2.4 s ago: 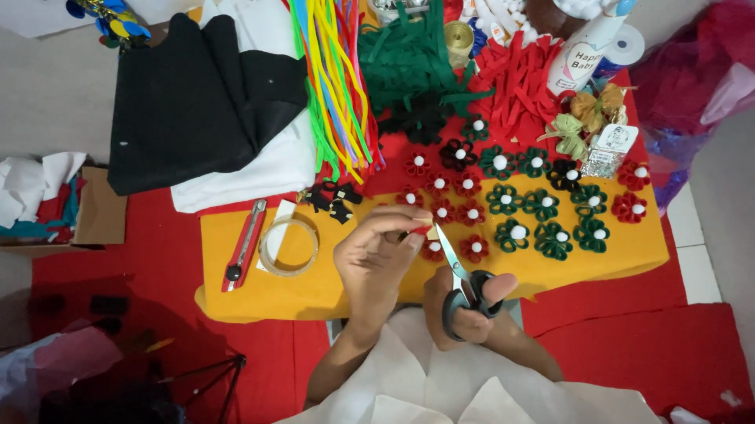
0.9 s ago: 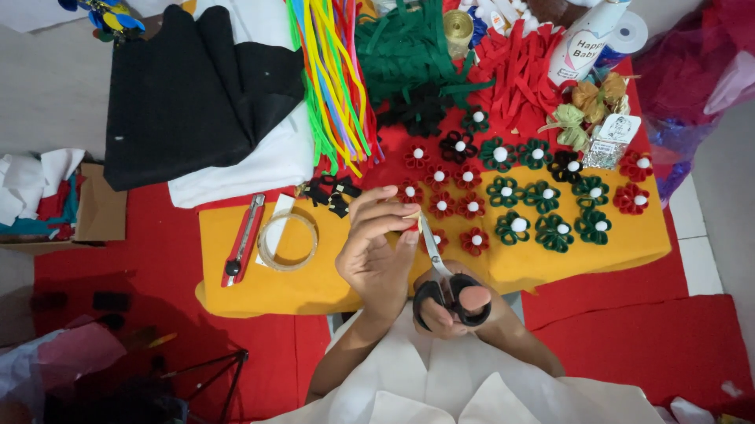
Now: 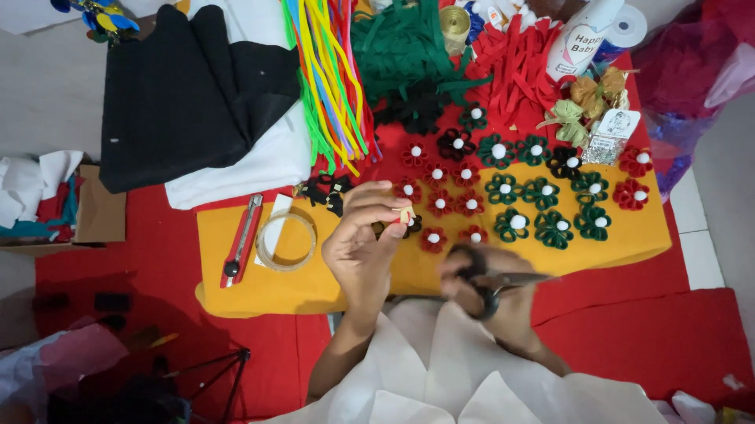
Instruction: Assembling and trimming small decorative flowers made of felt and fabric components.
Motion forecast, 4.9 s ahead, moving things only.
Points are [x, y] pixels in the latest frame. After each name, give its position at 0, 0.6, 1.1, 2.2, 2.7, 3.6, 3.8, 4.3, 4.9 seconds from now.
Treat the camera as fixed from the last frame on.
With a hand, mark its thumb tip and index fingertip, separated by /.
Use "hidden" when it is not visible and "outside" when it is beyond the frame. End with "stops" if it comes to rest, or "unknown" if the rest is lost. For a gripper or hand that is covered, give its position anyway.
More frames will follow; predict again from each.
black-handled scissors: [493, 280] [494, 232] [502, 211] [489, 248] [523, 245] [443, 231] [441, 227] [435, 223] [520, 196]
small red felt loop: [398, 219] [421, 241] [419, 257] [432, 243] [451, 226] [391, 231] [391, 229] [394, 221] [377, 195]
small piece of yellowish tape: [406, 213] [426, 227] [443, 194] [395, 180] [384, 177] [346, 189] [345, 187] [345, 182] hidden
left hand: [408, 220]/[402, 218] [430, 242]/[423, 236] [428, 262]/[427, 254] [439, 243]/[429, 239] [430, 246]/[432, 216] [385, 236]/[380, 230] [386, 235]/[379, 226] [381, 220]/[383, 225] [376, 182]/[370, 192]
right hand: [437, 283]/[441, 272] [431, 233]/[450, 233] [442, 199]/[458, 193] [433, 242]/[441, 234] [446, 226]/[453, 226] [397, 227]/[405, 218] [397, 223]/[402, 219] [397, 220]/[403, 214] [471, 189]/[475, 186]

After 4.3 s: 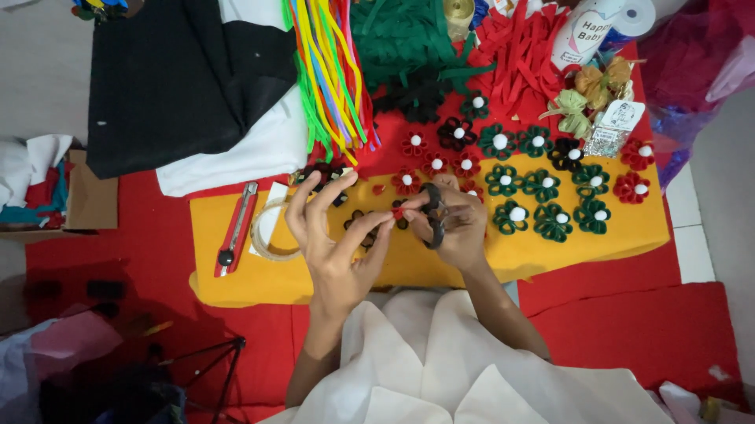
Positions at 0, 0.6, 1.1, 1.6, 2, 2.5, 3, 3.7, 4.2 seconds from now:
black-handled scissors: [439, 214] [526, 188] [544, 192] [545, 190] [510, 189] [494, 197] [494, 200] [461, 223] [439, 226]
small red felt loop: [398, 212] [379, 185] [379, 185] [379, 186] [382, 182] hidden hidden hidden hidden
small piece of yellowish tape: [348, 171] hidden hidden hidden hidden [430, 208] [438, 204] [425, 183] [433, 185]
left hand: [385, 210]/[387, 216] [378, 172]/[372, 181] [381, 174]/[375, 182] [369, 177]/[374, 183] [386, 187]/[375, 177] [404, 229]/[389, 188] [444, 232]/[413, 184] [422, 188]/[423, 177] [426, 187]/[423, 176]
right hand: [400, 211]/[406, 205] [476, 180]/[480, 177] [495, 180]/[494, 179] [497, 180]/[495, 181] [462, 191]/[475, 179] [433, 201]/[444, 180] [439, 203]/[448, 196] [420, 254]/[437, 200] [403, 254]/[422, 231]

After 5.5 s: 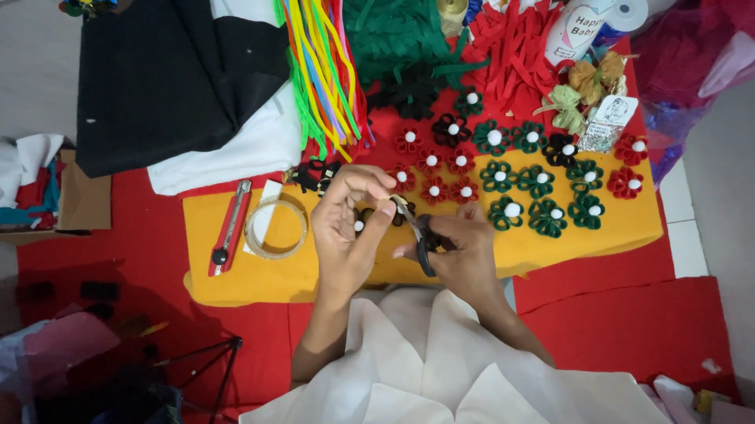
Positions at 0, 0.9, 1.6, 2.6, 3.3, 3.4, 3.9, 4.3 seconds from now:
black-handled scissors: [416, 228] [424, 236] [432, 214] [409, 231] [492, 186] [491, 188] [473, 217] [466, 214]
small piece of yellowish tape: [396, 201] [396, 193] [427, 171] [429, 187] [421, 187] [423, 188] [421, 207] [418, 205]
small piece of yellowish tape: hidden [340, 192] [366, 189] [370, 178] [403, 141] [402, 142] [376, 147] [383, 157]
small piece of yellowish tape: hidden hidden hidden hidden [385, 167] [383, 168] [354, 166] [357, 170]
left hand: [394, 198]/[387, 197] [385, 187]/[347, 184] [391, 185]/[366, 185] [394, 202]/[369, 166] [374, 218]/[419, 178] [375, 220]/[419, 183] [406, 211]/[408, 198] [412, 204]/[409, 206]
right hand: [399, 239]/[419, 243] [419, 249]/[435, 246] [399, 230]/[418, 233] [404, 269]/[407, 280] [426, 193]/[432, 180] [425, 192]/[434, 184] [421, 213]/[429, 211] [413, 229]/[426, 204]

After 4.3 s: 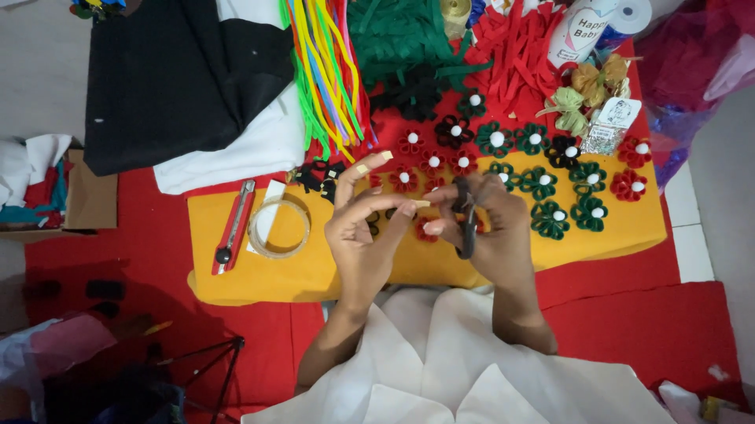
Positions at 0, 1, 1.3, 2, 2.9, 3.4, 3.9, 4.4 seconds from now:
black-handled scissors: [468, 213] [427, 227] [426, 224] [417, 223] [485, 204] [485, 206] [472, 188] [480, 200]
small piece of yellowish tape: [421, 204] [407, 198] [357, 187] [356, 184] [413, 200] [423, 199] [421, 169] [405, 142]
small piece of yellowish tape: [387, 155] [375, 151] [397, 156] [418, 175] [402, 153] hidden hidden hidden
small piece of yellowish tape: [361, 168] [353, 169] [374, 176] [390, 188] [381, 173] [367, 169] [394, 189] [380, 163]
left hand: [415, 203]/[412, 204] [384, 204]/[403, 200] [368, 214]/[364, 190] [369, 214]/[358, 182] [374, 207]/[409, 218] [373, 207]/[410, 205] [366, 225]/[376, 182] [325, 207]/[362, 160]
right hand: [416, 228]/[429, 203] [407, 238]/[424, 239] [406, 235]/[431, 244] [395, 245]/[414, 243] [422, 211]/[428, 194] [426, 199]/[433, 196] [418, 179]/[426, 175] [426, 186]/[434, 175]

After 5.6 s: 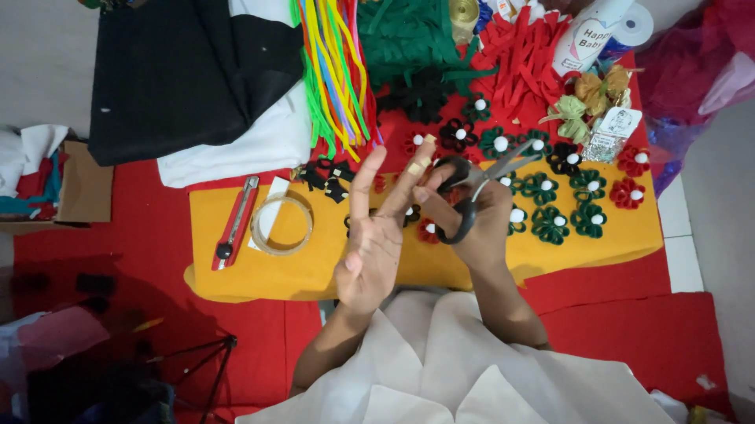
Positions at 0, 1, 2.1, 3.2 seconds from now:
black-handled scissors: [479, 183] [437, 36] [395, 70] [395, 70]
small piece of yellowish tape: [429, 140] [351, 147] [323, 166] [379, 121]
small piece of yellowish tape: [414, 170] [341, 168] [312, 184] hidden
red felt strip: hidden hidden [535, 50] [446, 128]
left hand: [350, 265]/[376, 144] [288, 217]/[314, 154] [261, 233]/[289, 168] [441, 206]/[406, 133]
right hand: [414, 193]/[429, 187] [425, 77]/[454, 57] [536, 43]/[542, 56] [492, 140]/[496, 142]

